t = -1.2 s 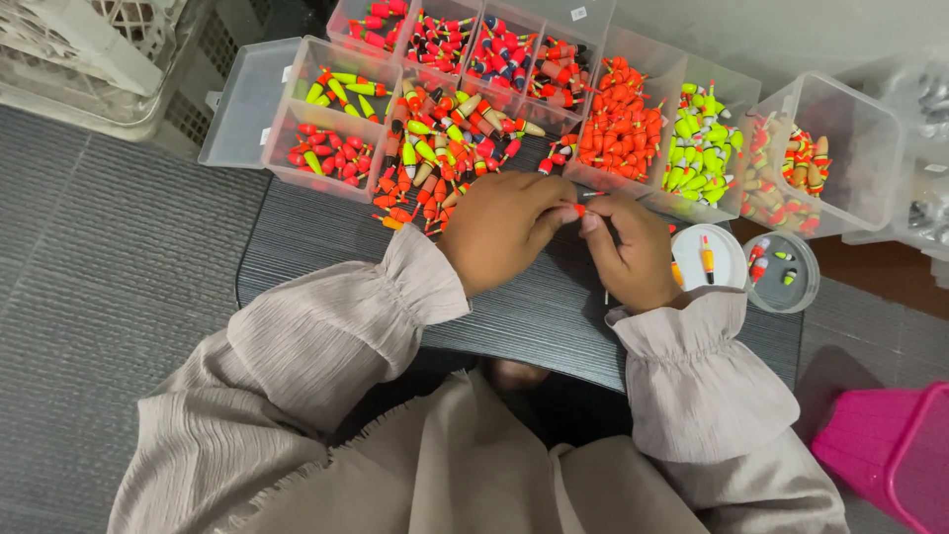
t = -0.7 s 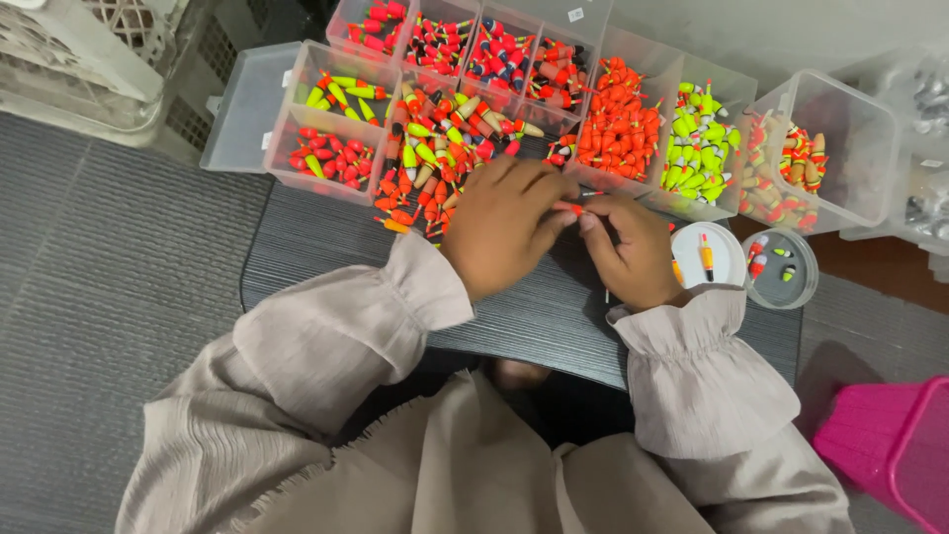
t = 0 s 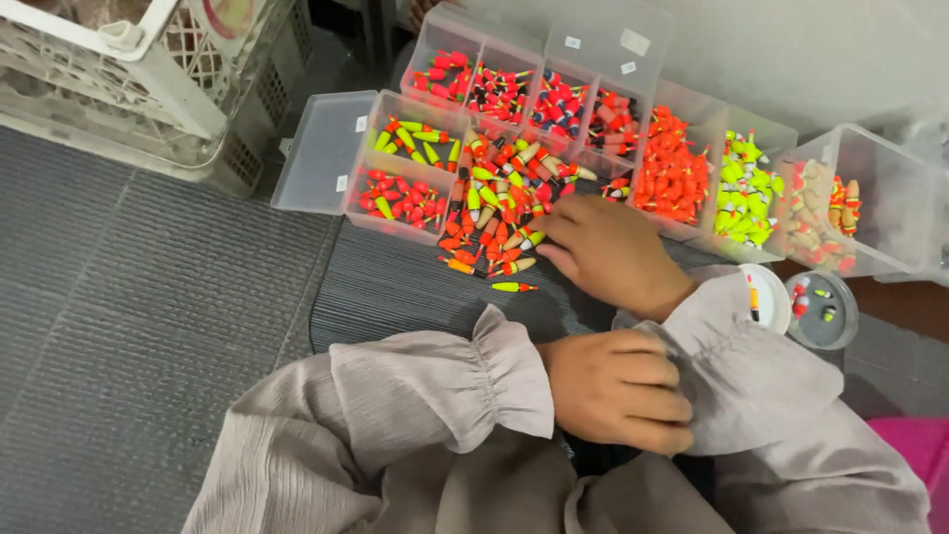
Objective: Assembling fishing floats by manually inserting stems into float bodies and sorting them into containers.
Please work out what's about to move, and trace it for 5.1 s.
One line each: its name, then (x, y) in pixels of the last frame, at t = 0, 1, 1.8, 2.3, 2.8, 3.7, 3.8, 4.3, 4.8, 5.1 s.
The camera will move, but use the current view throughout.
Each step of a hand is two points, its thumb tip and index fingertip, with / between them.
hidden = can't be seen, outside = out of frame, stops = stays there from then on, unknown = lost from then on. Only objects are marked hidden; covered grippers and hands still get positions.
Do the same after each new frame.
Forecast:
neon yellow float with white tip: (532, 239) (650, 270) (657, 271) (653, 269) (653, 267) (657, 275) (655, 269) (776, 253) hidden hidden
small red fishing float: (730, 267) (730, 267) (730, 267) (730, 267) (730, 267) (730, 267) (730, 267) (730, 267) (708, 270) (658, 279)
left hand: (675, 431)/(684, 432) (656, 269)/(640, 272) (668, 258)/(667, 264) (664, 278)/(666, 263) (664, 264)/(665, 253) (666, 265)/(661, 267) (670, 268)/(672, 261) (663, 257)/(654, 228) (654, 270)/(659, 248) (648, 282)/(642, 279)
right hand: (541, 248)/(534, 228) (667, 276)/(663, 259) (668, 278)/(655, 272) (674, 274)/(658, 282) (672, 277)/(656, 280) (669, 281)/(657, 285) (671, 278)/(659, 282) (766, 253)/(767, 249) (704, 276)/(706, 267) (652, 285)/(654, 267)

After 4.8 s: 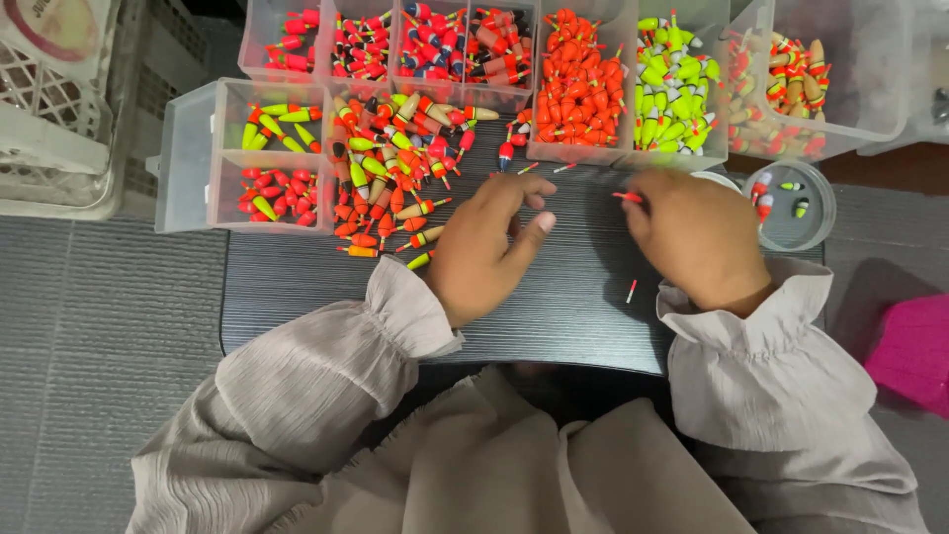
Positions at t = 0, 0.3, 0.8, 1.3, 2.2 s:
small red fishing float: (632, 197) (559, 224) (561, 221) (561, 226) hidden
left hand: (544, 218)/(548, 190) (550, 230)/(549, 227) (549, 221)/(555, 221) (549, 220)/(551, 228) (137, 136)/(115, 133)
right hand: (630, 205)/(635, 193) (562, 230)/(559, 210) (556, 229)/(565, 200) (555, 233)/(564, 204) (310, 118)/(316, 125)

